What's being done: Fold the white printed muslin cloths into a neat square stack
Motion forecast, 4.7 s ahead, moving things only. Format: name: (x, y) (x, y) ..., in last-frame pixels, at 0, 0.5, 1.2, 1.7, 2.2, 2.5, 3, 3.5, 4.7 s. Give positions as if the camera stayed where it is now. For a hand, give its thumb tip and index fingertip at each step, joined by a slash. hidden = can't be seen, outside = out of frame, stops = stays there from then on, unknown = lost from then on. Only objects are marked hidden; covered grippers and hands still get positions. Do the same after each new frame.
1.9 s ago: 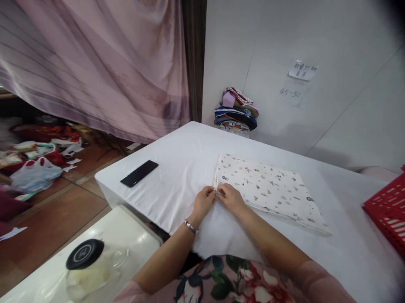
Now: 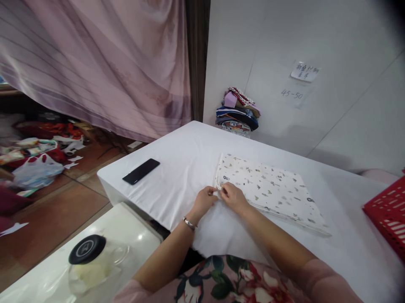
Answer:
left hand: (216, 198)/(217, 191) (217, 192)/(213, 187) (217, 188)/(214, 185) (215, 191)/(212, 185) (217, 193)/(215, 190) (216, 192)/(215, 191) (216, 193)/(215, 191) (216, 192)/(212, 188) (215, 190)/(211, 181)
right hand: (221, 191)/(223, 194) (223, 189)/(222, 190) (221, 191)/(220, 191) (219, 194)/(218, 192) (221, 192)/(218, 190) (221, 192)/(219, 191) (219, 193)/(218, 190) (221, 191)/(219, 189) (319, 229)/(313, 224)

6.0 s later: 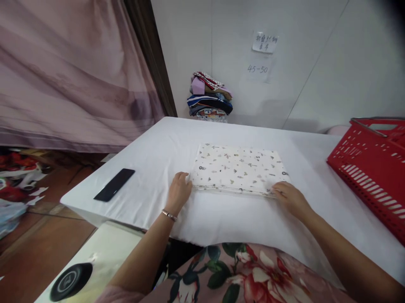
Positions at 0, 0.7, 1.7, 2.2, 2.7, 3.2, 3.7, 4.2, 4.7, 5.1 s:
left hand: (189, 181)/(190, 174) (215, 184)/(215, 189) (215, 184)/(215, 187) (214, 189)/(216, 189) (200, 188)/(203, 187) (198, 186)/(201, 186) (198, 186)/(200, 186) (198, 189)/(200, 184) (197, 187)/(198, 182) (197, 185)/(198, 184)
right hand: (275, 190)/(272, 191) (237, 186)/(238, 191) (238, 186)/(237, 190) (237, 191)/(234, 191) (234, 191)/(231, 190) (233, 191)/(230, 191) (215, 190)/(216, 189) (203, 185)/(204, 187) (204, 184)/(204, 187) (203, 188)/(202, 186)

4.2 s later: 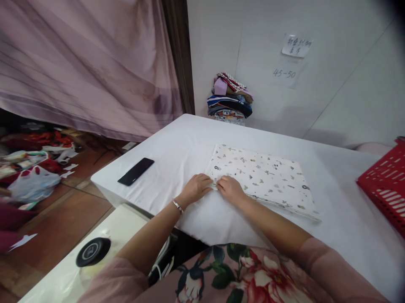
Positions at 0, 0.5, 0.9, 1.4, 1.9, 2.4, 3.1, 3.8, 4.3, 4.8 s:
white printed muslin cloth: (260, 177) (259, 176) (259, 176) (259, 177) (259, 177) (259, 176) (251, 173) (249, 174) stops
left hand: (212, 188)/(214, 184) (211, 186)/(213, 181) (211, 184)/(212, 183) (207, 184)/(211, 184) (203, 184)/(208, 182) (206, 181)/(212, 177) (211, 182)/(213, 182) (207, 174)/(205, 167) (207, 174)/(204, 169) (206, 175)/(202, 170)
right hand: (217, 185)/(217, 187) (218, 184)/(217, 187) (216, 188)/(216, 185) (217, 187)/(216, 188) (217, 187)/(216, 189) (216, 187)/(215, 188) (306, 213)/(299, 209) (307, 185)/(302, 184) (296, 161)/(294, 165) (294, 160)/(294, 162)

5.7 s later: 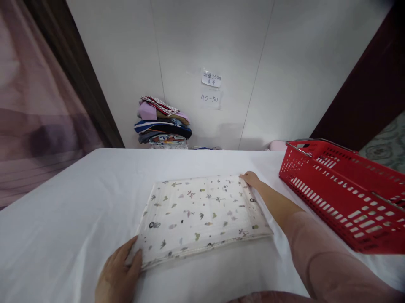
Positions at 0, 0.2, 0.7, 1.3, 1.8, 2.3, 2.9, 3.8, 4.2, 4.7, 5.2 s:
white printed muslin cloth: (202, 215) (203, 215) (205, 213) (204, 214) (207, 213) (213, 213) (214, 221) stops
left hand: (139, 249)/(136, 239) (139, 250)/(136, 238) (139, 251)/(137, 239) (140, 251)/(138, 238) (138, 254)/(138, 239) (140, 254)/(138, 240) (121, 284)/(125, 270) (128, 279)/(129, 265) (128, 279)/(129, 264) stops
right hand: (241, 176)/(243, 179) (241, 176)/(243, 178) (243, 176)/(242, 174) (238, 190)/(240, 182) (237, 198)/(238, 189) (214, 238)/(209, 223) (166, 265)/(160, 268) (147, 256)/(146, 265) (144, 265)/(147, 272) (140, 271)/(145, 272) (142, 268)/(147, 274)

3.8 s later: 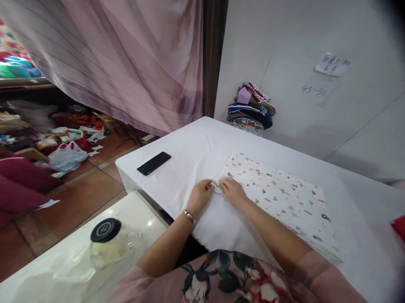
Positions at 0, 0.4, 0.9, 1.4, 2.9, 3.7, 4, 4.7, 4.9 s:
right hand: (223, 185)/(220, 189) (221, 187)/(220, 192) (218, 189)/(219, 191) (220, 188)/(220, 193) (220, 187)/(221, 189) (221, 186)/(221, 189) (222, 185)/(221, 188) (218, 188)/(217, 190) (220, 194)/(217, 191)

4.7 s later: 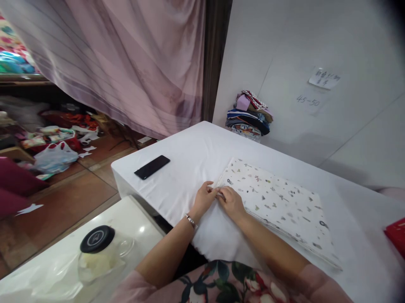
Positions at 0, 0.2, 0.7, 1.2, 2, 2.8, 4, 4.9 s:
white printed muslin cloth: (275, 202) (275, 203) (272, 198) (266, 194) (265, 194) (264, 193) (264, 199) (265, 204)
left hand: (218, 189)/(215, 184) (216, 189)/(214, 184) (215, 189)/(213, 183) (215, 186)/(212, 181) (216, 187)/(213, 183) (217, 188)/(213, 183) (230, 193)/(231, 183) (240, 184)/(236, 174)
right hand: (219, 194)/(218, 195) (221, 200)/(217, 197) (260, 223)/(253, 213) (351, 269)/(339, 262) (330, 251)/(337, 266) (327, 252)/(336, 263) (291, 232)/(290, 217) (264, 186)/(266, 179)

